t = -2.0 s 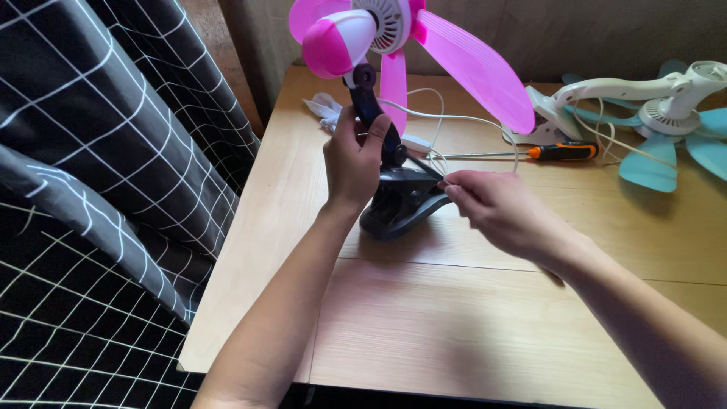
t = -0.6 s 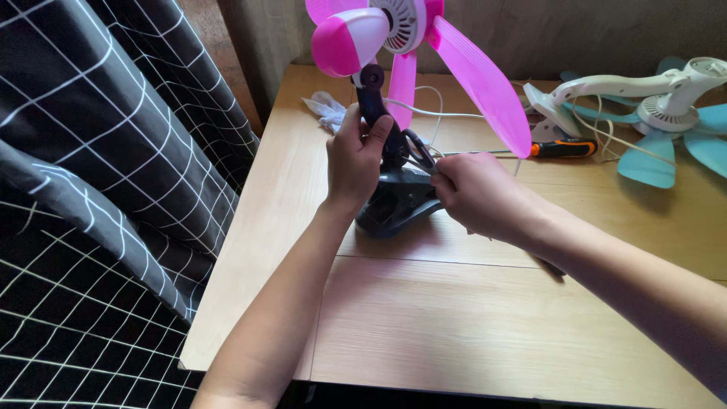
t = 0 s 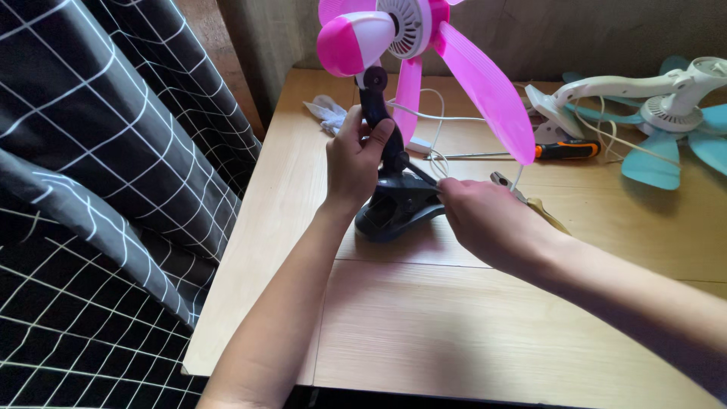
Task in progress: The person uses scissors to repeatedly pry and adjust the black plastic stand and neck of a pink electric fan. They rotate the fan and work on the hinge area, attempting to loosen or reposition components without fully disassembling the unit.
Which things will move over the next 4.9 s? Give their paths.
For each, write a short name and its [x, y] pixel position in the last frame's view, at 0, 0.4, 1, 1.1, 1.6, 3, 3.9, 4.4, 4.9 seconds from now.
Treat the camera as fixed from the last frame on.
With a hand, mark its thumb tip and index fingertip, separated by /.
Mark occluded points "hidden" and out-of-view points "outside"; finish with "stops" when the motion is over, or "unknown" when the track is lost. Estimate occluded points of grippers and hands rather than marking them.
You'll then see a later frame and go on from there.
pink clip fan with black stand: [375, 80] [372, 78] [372, 77] [372, 77] [375, 76] [367, 79] [347, 85] [368, 81] [365, 80]
black-handled scissors: [436, 183] [443, 183] [447, 188] [448, 188] [431, 174] [451, 182] [450, 172] [437, 165] [449, 173]
left hand: [391, 119]/[382, 118] [389, 117]/[381, 117] [389, 116]/[383, 116] [389, 116]/[382, 117] [390, 116]/[384, 114] [387, 115]/[381, 118] [372, 113]/[375, 119] [390, 117]/[387, 117] [388, 116]/[386, 117]
right hand: [447, 198]/[449, 200] [438, 185]/[426, 200] [443, 179]/[428, 195] [445, 179]/[429, 194] [449, 188]/[452, 183] [447, 172]/[431, 187] [442, 163]/[431, 182] [467, 171]/[468, 164] [445, 171]/[440, 192]

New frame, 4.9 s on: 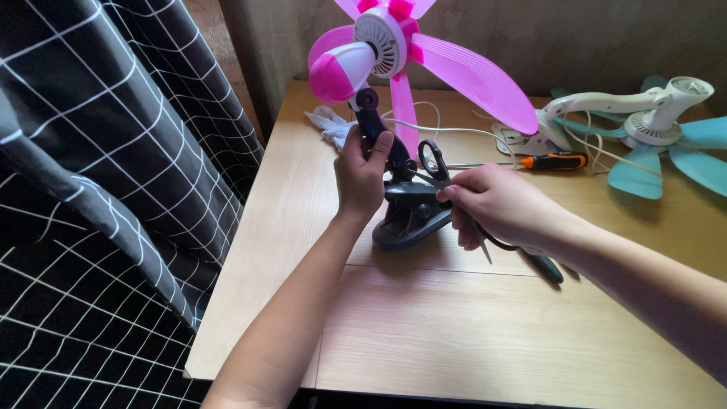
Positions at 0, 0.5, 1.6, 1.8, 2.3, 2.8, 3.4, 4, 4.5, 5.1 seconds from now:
pink clip fan with black stand: [367, 99] [367, 100] [345, 107] [339, 109] [340, 113] [339, 125] [345, 132] [354, 140] [348, 149] [338, 110]
black-handled scissors: [448, 187] [452, 190] [459, 270] [456, 266] [470, 266] stops
left hand: [389, 133]/[386, 134] [389, 133]/[384, 137] [363, 131]/[369, 135] [360, 136]/[364, 137] [357, 133]/[325, 119] [371, 97]/[328, 59] [377, 99]/[330, 60] [371, 108]/[335, 72] [358, 150]/[376, 158] [360, 123]/[353, 115]
right hand: [443, 186]/[439, 206] [443, 181]/[436, 202] [460, 284]/[463, 272] [458, 274]/[461, 255] [405, 47]/[422, 91] [357, 82]/[375, 108] [389, 67]/[394, 114] [420, 192]/[414, 181] [405, 192]/[399, 185] [451, 178]/[437, 182]

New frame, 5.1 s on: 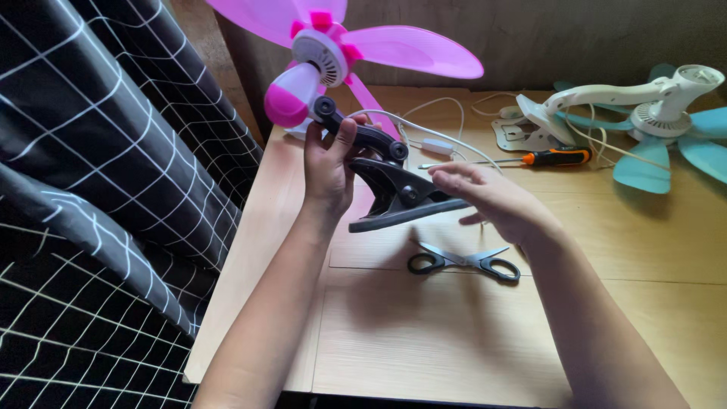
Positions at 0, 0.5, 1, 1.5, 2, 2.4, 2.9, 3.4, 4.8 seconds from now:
pink clip fan with black stand: [325, 109] [339, 100] [330, 108] [308, 112] [318, 113] stops
black-handled scissors: [465, 261] [465, 261] [465, 261] [476, 251] [430, 183] [432, 181] [426, 170] [446, 162] [429, 165]
left hand: [346, 121]/[341, 113] [356, 110]/[360, 93] [356, 124]/[337, 108] [321, 123]/[323, 113] [330, 126]/[332, 114] stops
right hand: [441, 173]/[430, 177] [442, 191]/[442, 160] [462, 249]/[471, 218] [482, 265]/[479, 265] [438, 179]/[430, 191] [441, 176]/[433, 188] [435, 178]/[441, 177] [457, 164]/[456, 183] [440, 171]/[435, 165]

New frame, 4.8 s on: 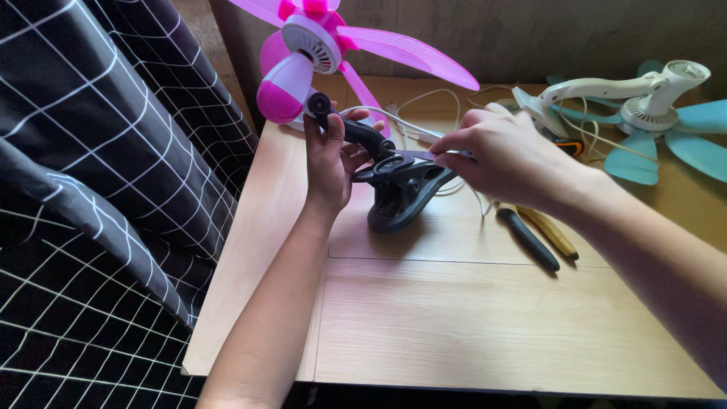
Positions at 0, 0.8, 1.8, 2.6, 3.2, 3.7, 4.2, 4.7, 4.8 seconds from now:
black-handled scissors: [429, 157] [457, 181] [423, 143] [452, 129] [457, 116] [497, 176] [543, 123] [430, 140] [428, 139]
right hand: [440, 163]/[435, 156] [456, 194]/[441, 153] [427, 146]/[425, 129] [409, 172]/[413, 162] [421, 153]/[434, 131] [482, 183]/[486, 168] [528, 155]/[541, 142] [460, 166]/[431, 148] [461, 164]/[431, 145]

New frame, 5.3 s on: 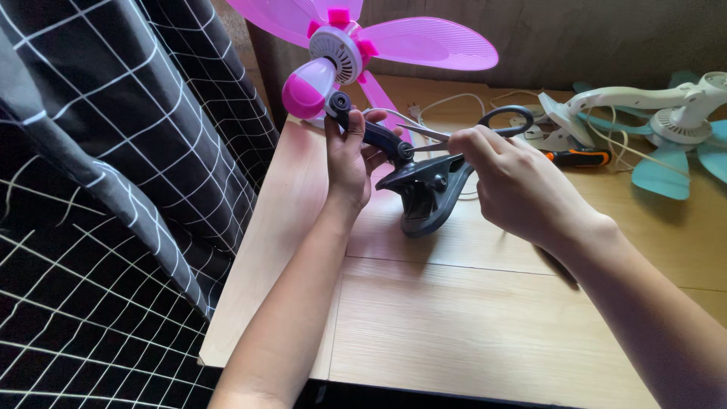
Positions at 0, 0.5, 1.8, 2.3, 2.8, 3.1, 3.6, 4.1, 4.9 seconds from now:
black-handled scissors: [454, 142] [452, 138] [444, 122] [444, 122] [444, 124] [443, 133] [433, 129] [436, 127] [437, 122]
right hand: [486, 168]/[456, 146] [485, 164]/[453, 141] [463, 148]/[438, 126] [464, 151]/[434, 129] [463, 152]/[435, 130] [462, 165]/[433, 145] [451, 144]/[436, 105] [465, 97]/[466, 76] [462, 70]/[459, 66]

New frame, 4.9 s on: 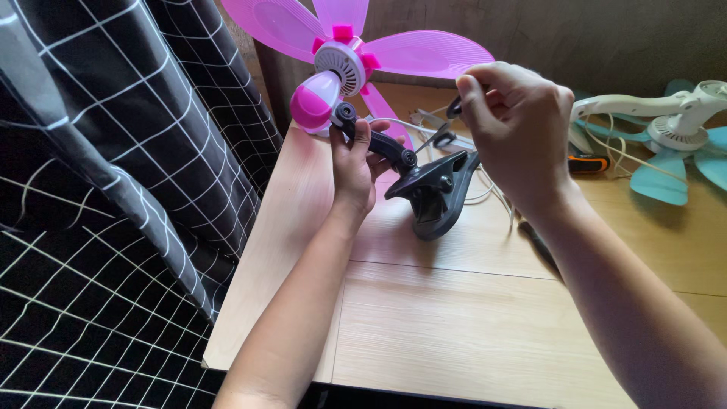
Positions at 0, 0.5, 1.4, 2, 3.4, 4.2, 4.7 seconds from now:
right hand: [465, 79]/[462, 76] [493, 103]/[483, 61] [490, 104]/[504, 100] [468, 56]/[488, 56] [465, 102]/[460, 72] [508, 80]/[520, 54] [451, 54]/[444, 42]

